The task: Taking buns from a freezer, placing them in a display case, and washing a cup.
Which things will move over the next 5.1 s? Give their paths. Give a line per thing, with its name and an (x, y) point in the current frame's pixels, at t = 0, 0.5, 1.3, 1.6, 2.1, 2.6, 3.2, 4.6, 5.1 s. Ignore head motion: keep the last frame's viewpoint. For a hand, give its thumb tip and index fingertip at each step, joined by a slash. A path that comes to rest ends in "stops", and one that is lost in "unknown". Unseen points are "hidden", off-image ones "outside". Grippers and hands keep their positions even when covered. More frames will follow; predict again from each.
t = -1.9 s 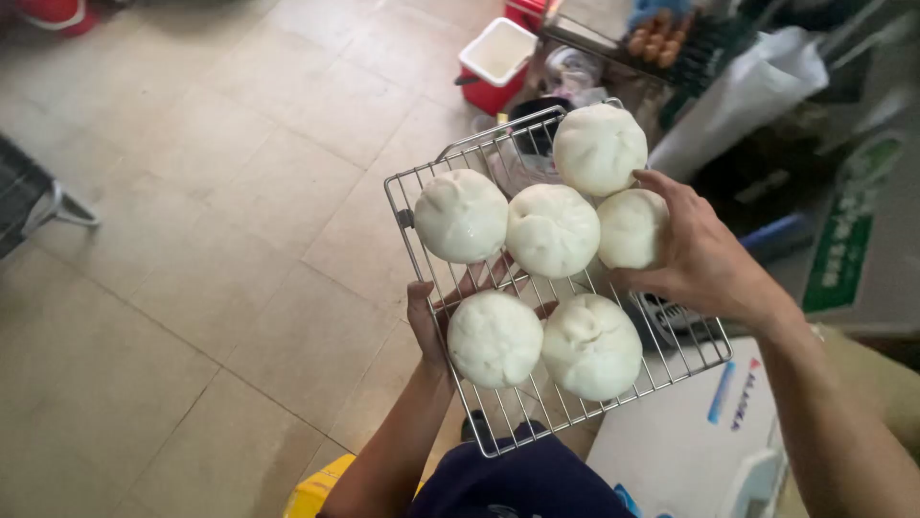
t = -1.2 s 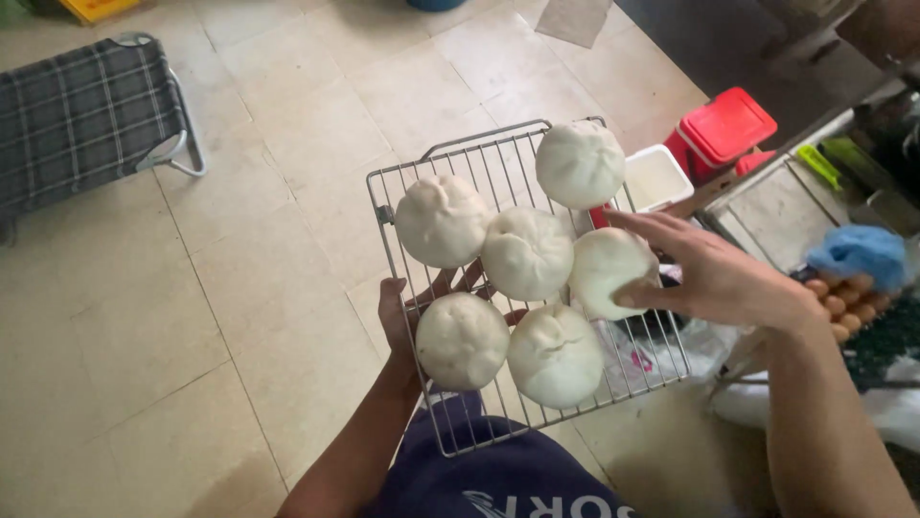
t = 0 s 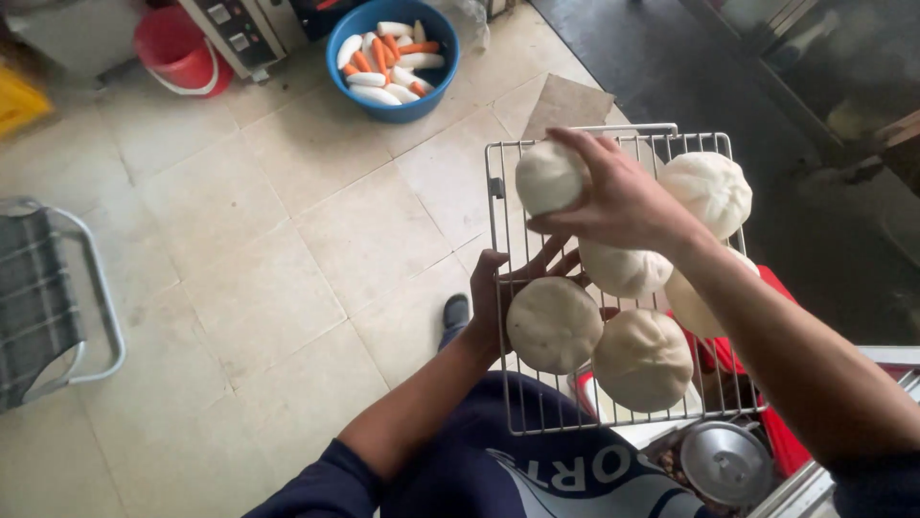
metal wire rack: (622, 281) (643, 312) (588, 264) (592, 260) outside outside outside outside outside
white steamed bun: (556, 178) (580, 191) (508, 171) (510, 171) (843, 333) outside outside outside outside
white steamed bun: (704, 196) (744, 239) (672, 174) (676, 165) outside outside outside outside outside
white steamed bun: (625, 256) (639, 296) (588, 238) (598, 237) outside outside outside outside outside
white steamed bun: (712, 294) (746, 334) (698, 264) (688, 255) outside outside outside outside outside
white steamed bun: (553, 325) (570, 347) (518, 314) (525, 310) (847, 499) outside outside outside outside
white steamed bun: (643, 360) (656, 400) (612, 348) (622, 341) outside outside outside outside outside
left hand: (504, 256)/(571, 228) (533, 270)/(597, 262) (466, 243)/(537, 213) (467, 247)/(539, 209) (788, 416)/(870, 368) outside outside outside outside
right hand: (534, 232)/(549, 132) (530, 221)/(603, 121) (564, 278)/(556, 181) (610, 237)/(625, 171) outside outside outside outside outside

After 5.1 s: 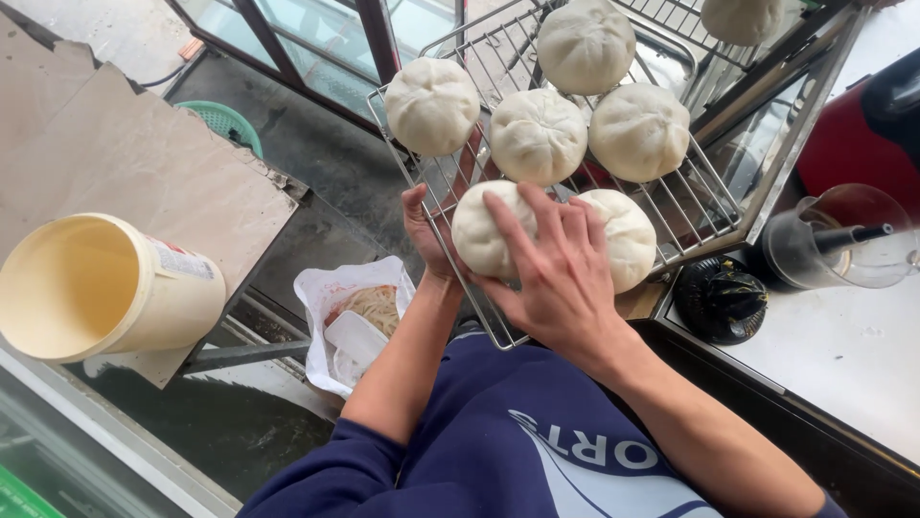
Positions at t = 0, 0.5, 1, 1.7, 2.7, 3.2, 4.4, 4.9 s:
metal wire rack: (552, 165) (538, 179) (541, 142) (541, 58) (605, 63) (640, 35) outside outside
white steamed bun: (431, 105) (422, 118) (435, 76) (501, 10) (593, 11) hidden hidden hidden
white steamed bun: (585, 46) (573, 63) (581, 35) (614, 35) (678, 56) hidden hidden hidden
white steamed bun: (538, 137) (528, 149) (532, 117) (545, 75) (614, 71) (653, 18) hidden hidden
white steamed bun: (638, 131) (626, 147) (622, 119) (602, 106) (653, 111) (691, 59) hidden hidden
white steamed bun: (494, 229) (483, 236) (480, 190) (475, 107) (551, 86) (595, 20) hidden hidden
white steamed bun: (609, 240) (598, 252) (588, 217) (530, 136) (582, 121) (623, 66) (647, 26) (647, 26)
glass display case door: (776, 137) (776, 137) (776, 137) (776, 137) (776, 137) (776, 137) (776, 137) (684, 125)
left hand: (421, 188)/(475, 130) (414, 197)/(465, 144) (418, 152)/(473, 106) (456, 45)/(515, 48) (551, 22)/(599, 44) (475, 35)/(507, 69) outside outside
right hand: (470, 276)/(489, 196) (455, 289)/(481, 198) (446, 235)/(464, 152) (653, 137)/(674, 137) (575, 180)/(573, 180) (620, 100)/(614, 110) (584, 264)/(582, 265) (576, 221)/(601, 238)

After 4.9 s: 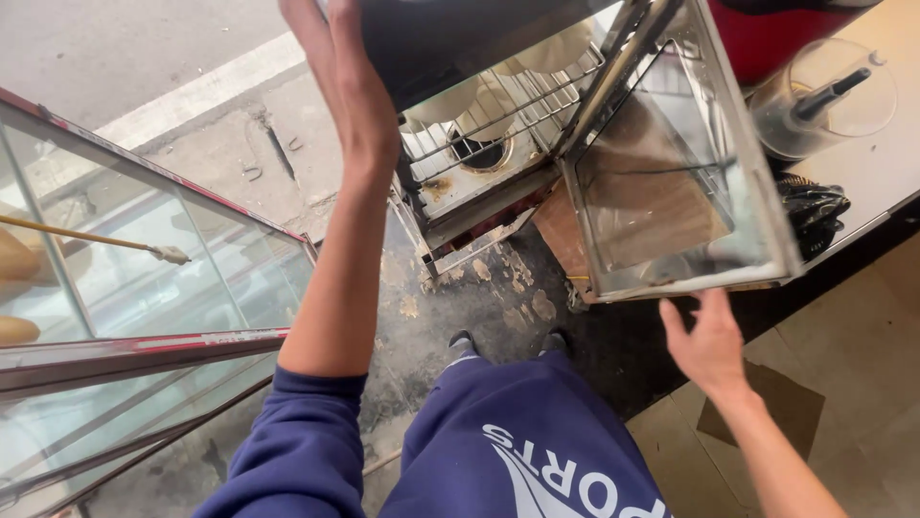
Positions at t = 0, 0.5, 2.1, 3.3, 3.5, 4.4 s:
glass display case door: (673, 173) (524, 131) (576, 109) hidden hidden hidden
clear plastic cup: hidden hidden outside (520, 208) (367, 383) outside
left hand: outside (346, 25)/(357, 58) (460, 228)/(422, 150) (408, 459)/(417, 422) outside outside
right hand: (665, 305)/(688, 289) (445, 233)/(463, 241) outside/(913, 0) (611, 203)/(580, 207) (436, 371)/(413, 369) outside

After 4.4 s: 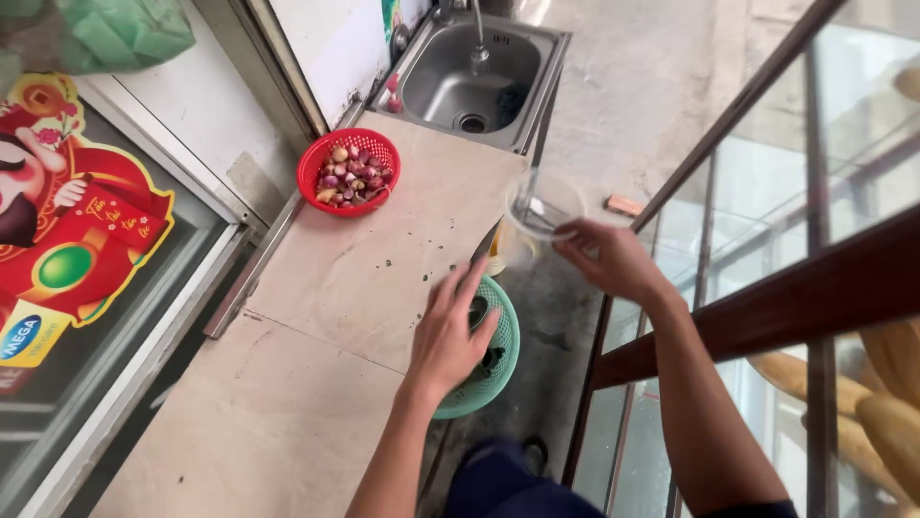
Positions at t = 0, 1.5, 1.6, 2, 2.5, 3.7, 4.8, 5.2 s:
clear plastic cup: (539, 213) (489, 78) (488, 83) (482, 91) (488, 100) (473, 88) (476, 88) (476, 97)
flexible metal faucet spout: (477, 26) (477, 26) (462, 11) (458, 25) (467, 30) (468, 3) stops
left hand: (495, 315)/(483, 260) (505, 90)/(494, 96) (503, 91)/(492, 96) (498, 101)/(487, 105) (462, 75)/(462, 134) (493, 100)/(480, 108) (494, 96)/(481, 108) (498, 107)/(483, 115)
right hand: (555, 256)/(552, 240) (494, 31)/(470, 18) (490, 50)/(481, 51) (473, 60)/(471, 65) (488, 59)/(486, 62) (461, 2)/outside (461, 14)/(465, 11) (461, 12)/(465, 10)

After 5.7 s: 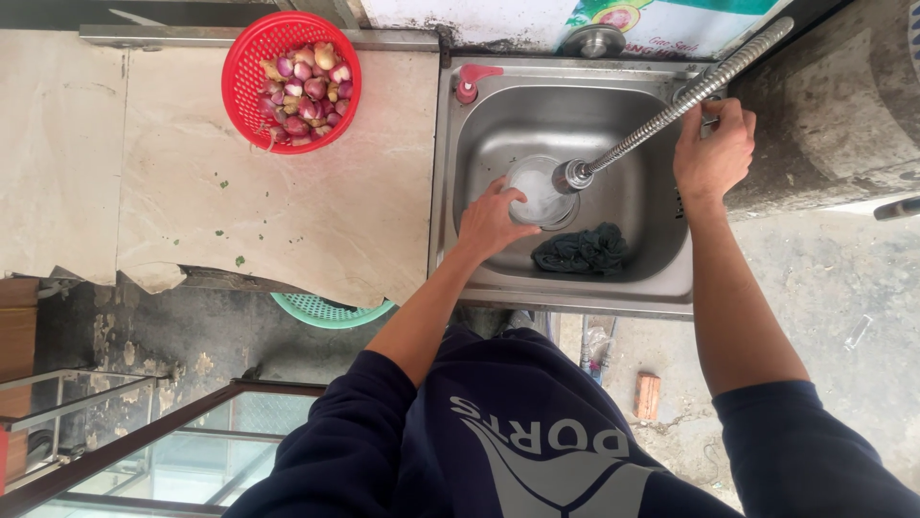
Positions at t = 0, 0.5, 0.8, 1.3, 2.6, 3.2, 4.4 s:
flexible metal faucet spout: (668, 115) (668, 115) (668, 115) (668, 115) (668, 115) (668, 115) (716, 132)
left hand: (541, 230)/(523, 204) (519, 194)/(503, 164) (515, 203)/(513, 175) (511, 201)/(509, 179) (510, 202)/(509, 177) (514, 202)/(512, 176) (506, 204)/(503, 181)
right hand: (692, 106)/(702, 111) (695, 110)/(703, 113) (694, 111)/(704, 114) (686, 118)/(710, 119) (700, 116)/(717, 117) (705, 117)/(715, 122) (622, 203)/(638, 201)

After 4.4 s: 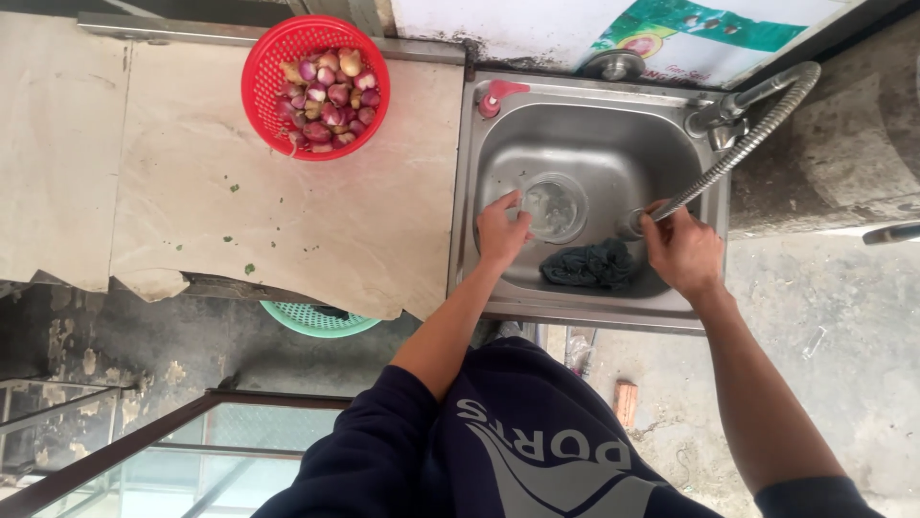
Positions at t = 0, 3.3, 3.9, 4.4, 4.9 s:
clear plastic cup: (551, 207) outside outside outside outside
right hand: (636, 218)/(651, 217) outside outside outside outside

